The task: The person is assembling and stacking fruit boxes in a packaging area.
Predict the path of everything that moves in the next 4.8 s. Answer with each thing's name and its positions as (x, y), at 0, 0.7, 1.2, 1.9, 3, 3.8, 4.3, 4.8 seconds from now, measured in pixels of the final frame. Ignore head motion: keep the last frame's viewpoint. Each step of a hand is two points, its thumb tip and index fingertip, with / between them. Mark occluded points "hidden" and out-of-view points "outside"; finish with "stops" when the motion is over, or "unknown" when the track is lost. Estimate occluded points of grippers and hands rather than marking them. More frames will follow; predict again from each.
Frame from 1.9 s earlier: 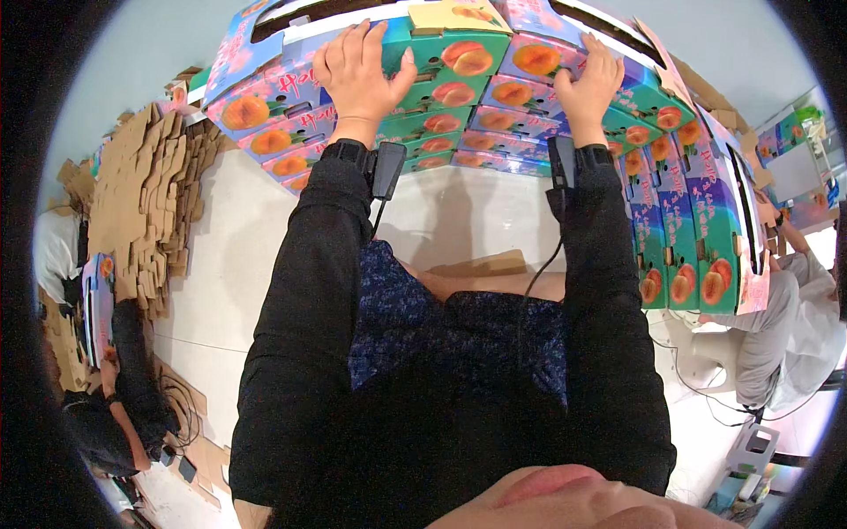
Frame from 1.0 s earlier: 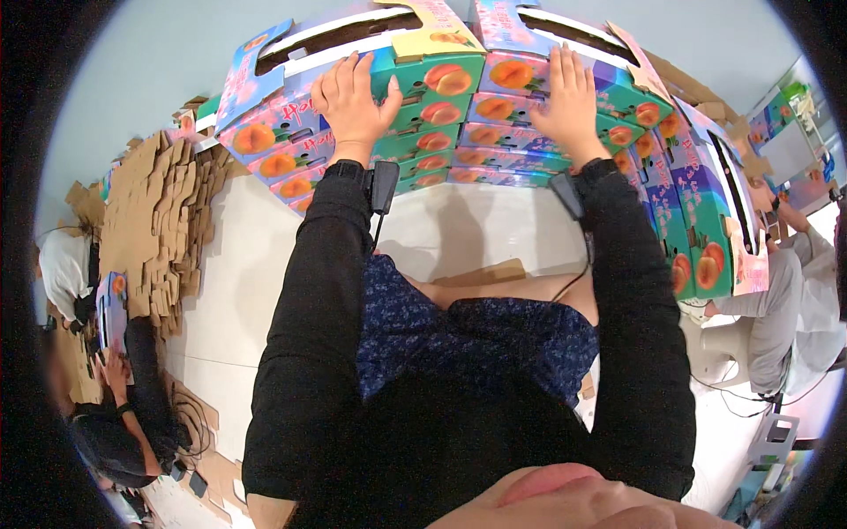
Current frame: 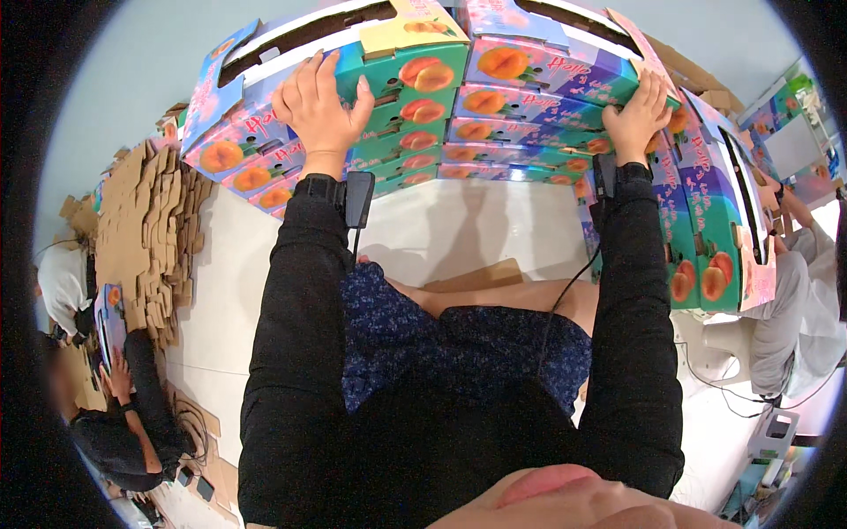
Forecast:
colorful peach-print cardboard box: (111, 327) (111, 327) (111, 327) (111, 327) (220, 274) (224, 262) (231, 304) (181, 318)
left hand: (364, 81)/(338, 55) (362, 82)/(337, 54) (364, 78)/(340, 52) (365, 78)/(340, 53) (227, 258)/(221, 265) (261, 283)/(223, 268) (270, 332)/(239, 313) (243, 354)/(196, 350)
right hand: (616, 103)/(645, 70) (618, 105)/(648, 75) (619, 107)/(649, 78) (623, 104)/(649, 73) (537, 256)/(544, 250) (539, 257)/(543, 257) (532, 253)/(539, 253) (495, 231)/(498, 212)

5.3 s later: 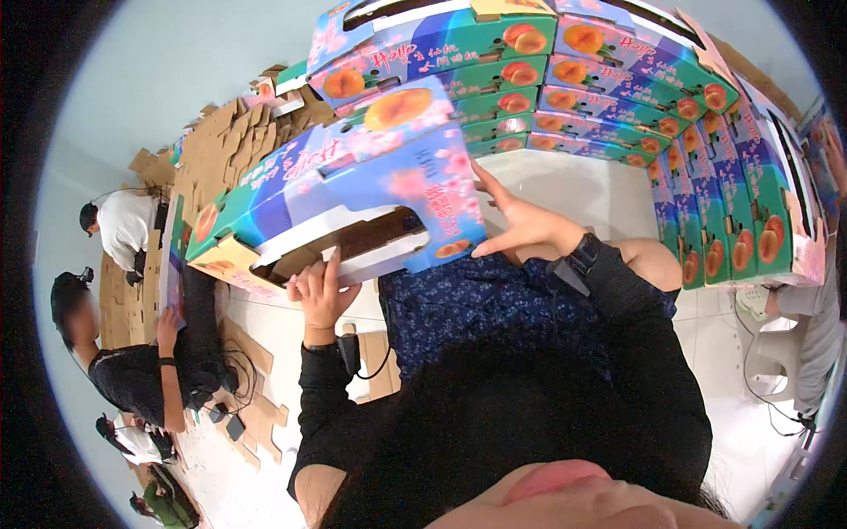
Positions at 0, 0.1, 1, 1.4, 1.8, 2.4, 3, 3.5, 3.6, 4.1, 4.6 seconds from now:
colorful peach-print cardboard box: (347, 196) (354, 195) (298, 227) (327, 254) (340, 232) (334, 231) (337, 230) stops
left hand: (355, 275)/(335, 251) (362, 275)/(345, 251) (348, 279)/(297, 257) (360, 286)/(321, 266) (367, 263)/(332, 243) (362, 256)/(324, 248) stops
right hand: (479, 252)/(473, 166) (479, 263)/(475, 173) (501, 229)/(502, 187) (482, 283)/(497, 278) (480, 288)/(495, 280) (479, 286)/(495, 279) stops

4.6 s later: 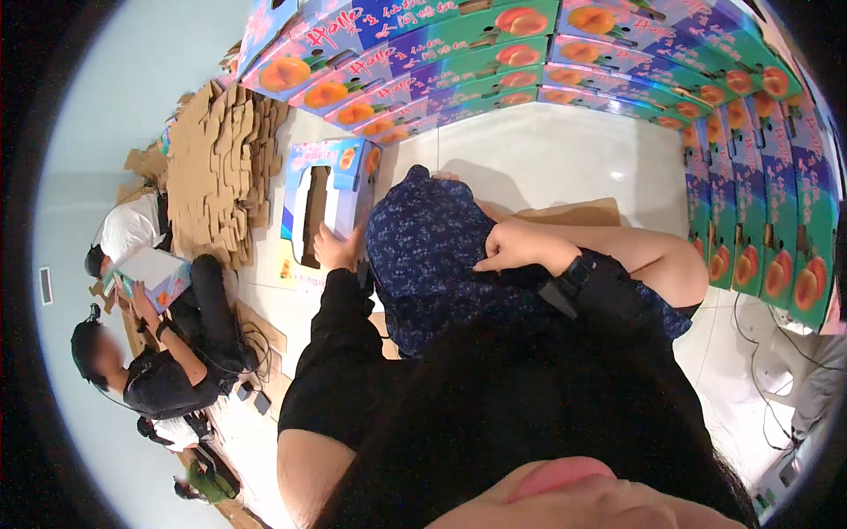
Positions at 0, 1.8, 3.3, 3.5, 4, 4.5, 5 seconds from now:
colorful peach-print cardboard box: (328, 208) (360, 230) stops
colorful peach-print cardboard box: (381, 21) outside (305, 210) (305, 207) (305, 215) stops
left hand: (359, 226)/(320, 223) outside (292, 233)/(294, 242) (295, 235)/(297, 244) (293, 246)/(296, 256) (295, 243)/(295, 254) (299, 242)/(297, 249)
right hand: (480, 269)/(502, 267) (475, 264)/(493, 250) (480, 264)/(510, 255) stops

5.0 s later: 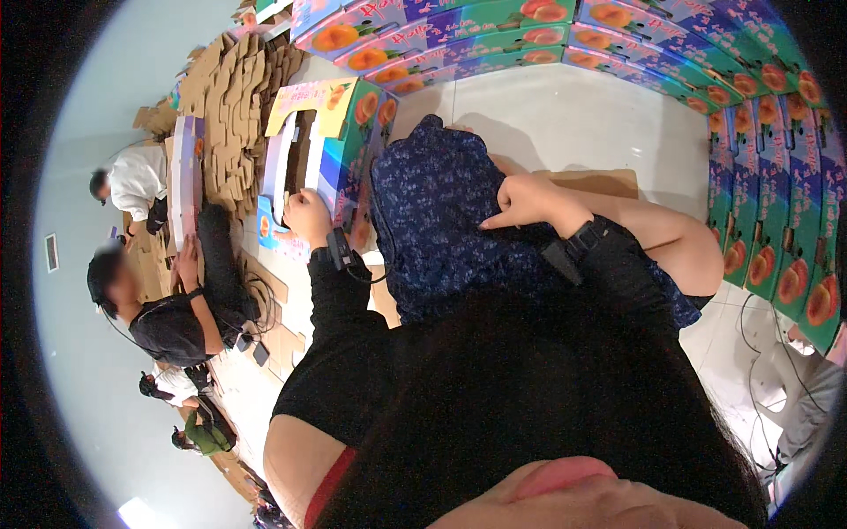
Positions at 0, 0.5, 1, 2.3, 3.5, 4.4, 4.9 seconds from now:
left hand: (304, 189)/(303, 196) (295, 188)/(291, 195) (382, 122)/(364, 105) (536, 149)/(518, 146) (529, 140)/(511, 142) (533, 141)/(517, 141) (541, 137)/(530, 138)
right hand: (487, 228)/(517, 216) (484, 225)/(513, 217) (487, 226)/(511, 212) (538, 177)/(546, 176) (530, 178)/(537, 176) unknown

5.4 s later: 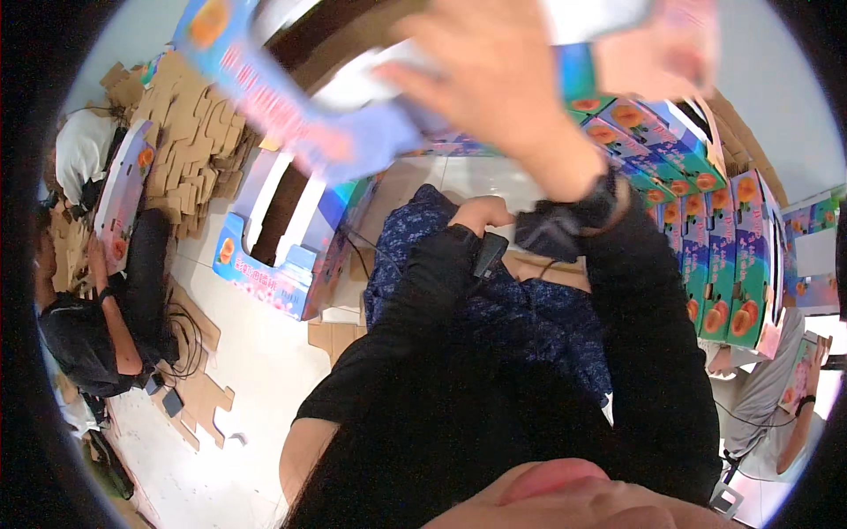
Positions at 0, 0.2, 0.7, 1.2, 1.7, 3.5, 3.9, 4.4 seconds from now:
colorful peach-print cardboard box: (423, 53) (314, 118) (409, 89) (705, 104) (694, 118) (702, 124) (702, 127) (698, 122)
left hand: (545, 173)/(539, 161) (535, 44)/(526, 25) (540, 186)/(522, 178) (522, 223)/(507, 220) (519, 227)/(505, 225) (517, 233)/(504, 231) (522, 232)/(505, 233) (513, 232)/(500, 231)
right hand: (458, 59)/(482, 34) (287, 179)/(304, 145) (476, 84)/(489, 51) (711, 86)/(716, 90) (706, 101)/(704, 101) (713, 109)/(709, 108) (712, 115)/(710, 117) (708, 104)/(703, 107)

